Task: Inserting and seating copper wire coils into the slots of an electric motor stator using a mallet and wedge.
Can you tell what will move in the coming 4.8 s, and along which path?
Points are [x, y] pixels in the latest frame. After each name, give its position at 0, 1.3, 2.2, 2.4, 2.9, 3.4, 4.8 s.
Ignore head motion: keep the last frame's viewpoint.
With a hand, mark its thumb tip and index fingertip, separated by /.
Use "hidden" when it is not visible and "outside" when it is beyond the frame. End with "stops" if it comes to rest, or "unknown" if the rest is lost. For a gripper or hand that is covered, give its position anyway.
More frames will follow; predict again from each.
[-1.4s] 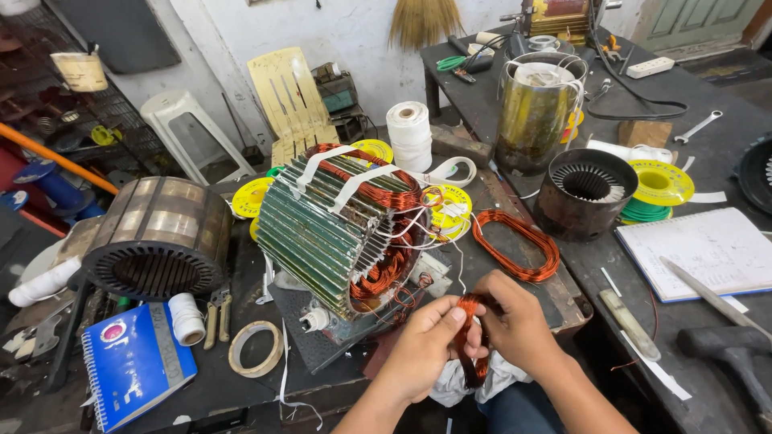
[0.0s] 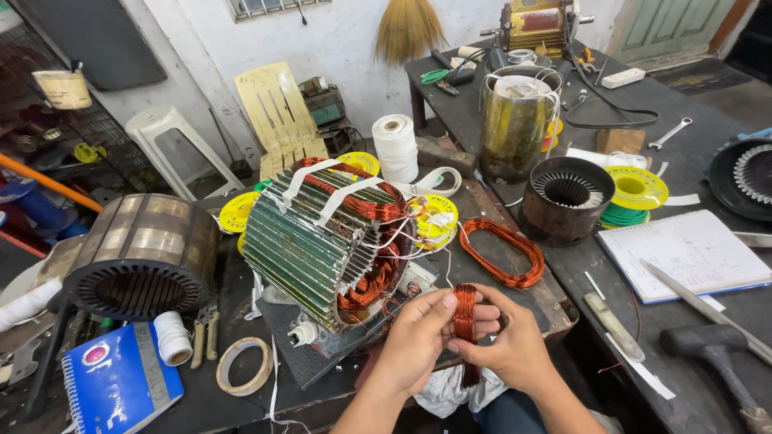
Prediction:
copper wire coil: [467, 333] [456, 351] [462, 354] [462, 346] [453, 334] [435, 334] [429, 344]
left hand: [456, 297]/[480, 296] [464, 316]/[470, 339] [456, 311]/[480, 325] [453, 307]/[480, 314] [435, 308]/[452, 308] [390, 338]/[421, 316] [385, 348]/[415, 325]
right hand: [450, 345]/[463, 291] [487, 326]/[470, 313] [484, 321]/[466, 305] [468, 316]/[469, 306] [462, 315]/[458, 303] [450, 308]/[443, 297] [453, 317]/[443, 313]

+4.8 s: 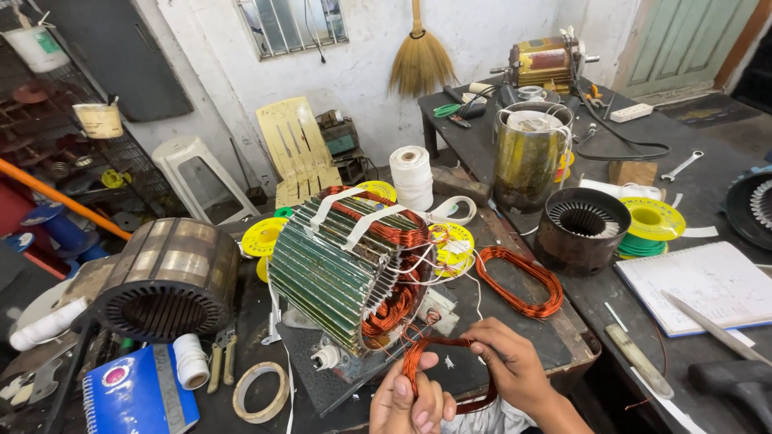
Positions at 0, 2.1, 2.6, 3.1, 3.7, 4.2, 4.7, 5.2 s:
copper wire coil: [449, 374] [454, 380] [478, 377] [484, 372] [481, 369] [475, 359] [478, 373] [472, 367]
left hand: [405, 376]/[434, 353] [417, 384]/[444, 365] [483, 379]/[504, 360] [495, 394]/[510, 350] [487, 381]/[506, 354] [478, 359]/[498, 355] [479, 352]/[502, 371] [476, 349]/[492, 362]
right hand: [473, 346]/[462, 342] outside [475, 374]/[456, 319] [473, 388]/[464, 331] [480, 364]/[486, 298] [456, 382]/[470, 311] [473, 365]/[464, 334] [478, 364]/[481, 309]

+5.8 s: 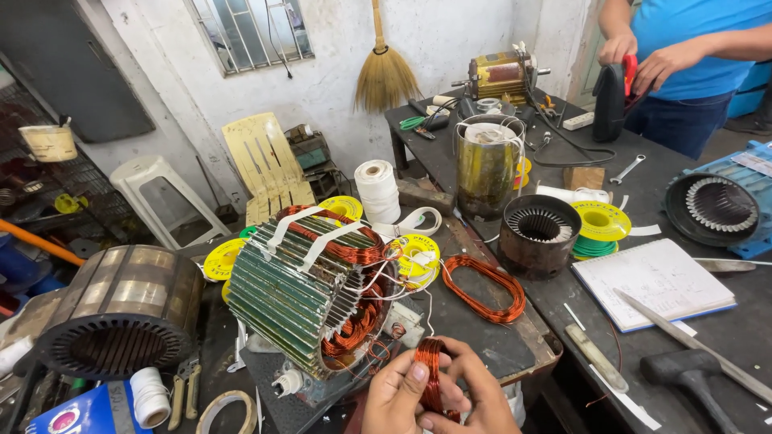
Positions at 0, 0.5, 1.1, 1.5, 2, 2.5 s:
copper wire coil: [429, 377] [423, 372] [429, 373] [423, 368] [423, 363] [416, 369]
left hand: [426, 358]/[448, 357] [426, 384]/[445, 346] [438, 388]/[448, 347] [428, 373]/[435, 334] [428, 364]/[428, 330] [410, 372]/[415, 331]
right hand: [419, 408]/[445, 389] [420, 411]/[416, 403] [422, 405]/[412, 390] [414, 401]/[416, 367] [424, 396]/[429, 368] [439, 412]/[434, 424]

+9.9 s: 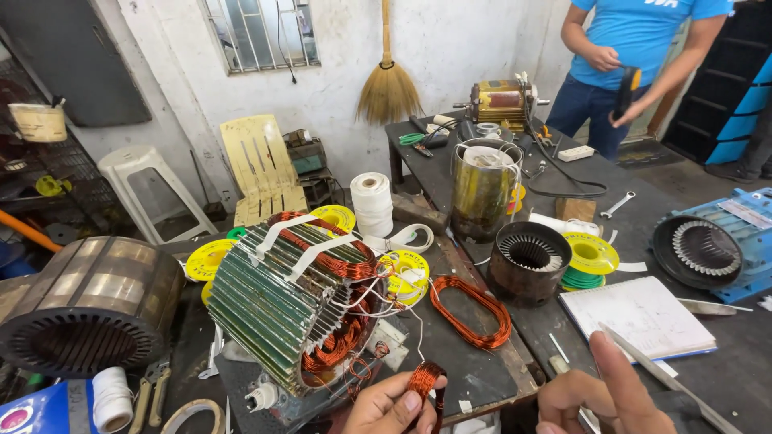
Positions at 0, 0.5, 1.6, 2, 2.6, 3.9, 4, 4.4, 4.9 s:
copper wire coil: [427, 392] [428, 396] [419, 410] [419, 412] [425, 410] [429, 405] [436, 410] [426, 418] [424, 417]
left hand: [421, 391]/[447, 376] [422, 386]/[455, 380] [417, 380]/[445, 398] [426, 394]/[444, 401] [428, 398]/[448, 403] [438, 407]/[455, 400] [442, 413]/[460, 406] [424, 392]/[454, 408] [421, 394]/[450, 405]
right hand: [542, 424]/[595, 325] [458, 420]/[461, 343] outside/[408, 368] outside/[425, 346] [411, 420]/[423, 348] [426, 417]/[433, 358] [430, 402]/[426, 359] outside/[412, 378] outside/[421, 358]

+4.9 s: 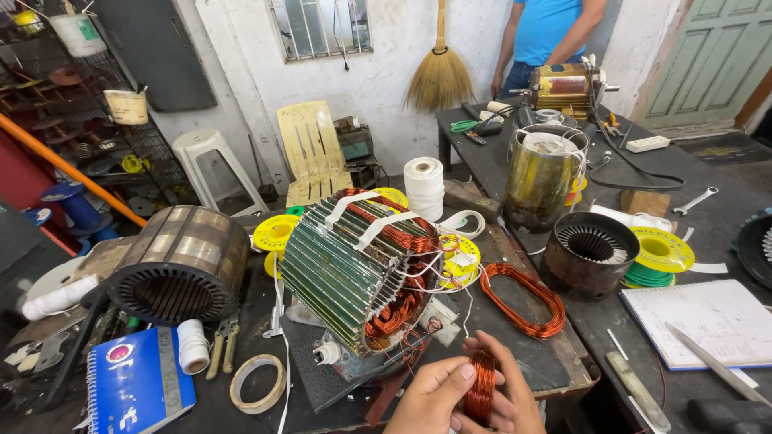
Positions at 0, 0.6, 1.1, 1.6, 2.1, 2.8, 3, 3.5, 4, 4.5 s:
copper wire coil: [479, 388] [474, 389] [478, 396] [481, 397] [487, 394] [468, 385] [464, 382] [478, 386] [464, 381] [452, 379]
left hand: [478, 365]/[507, 379] [479, 364]/[492, 393] [484, 372]/[501, 394] [483, 372]/[497, 390] [491, 380]/[511, 389] [466, 361]/[492, 377] [460, 356]/[491, 370] [473, 368]/[504, 377] [459, 363]/[489, 372] [443, 363]/[476, 367]
right hand: [448, 407]/[475, 335] [485, 380]/[485, 353] [482, 375]/[485, 363] [483, 385]/[483, 361] [483, 378]/[475, 354] [467, 365]/[468, 350] [464, 362]/[473, 354] [472, 373]/[466, 362] [463, 366]/[462, 356] [460, 374]/[463, 376]

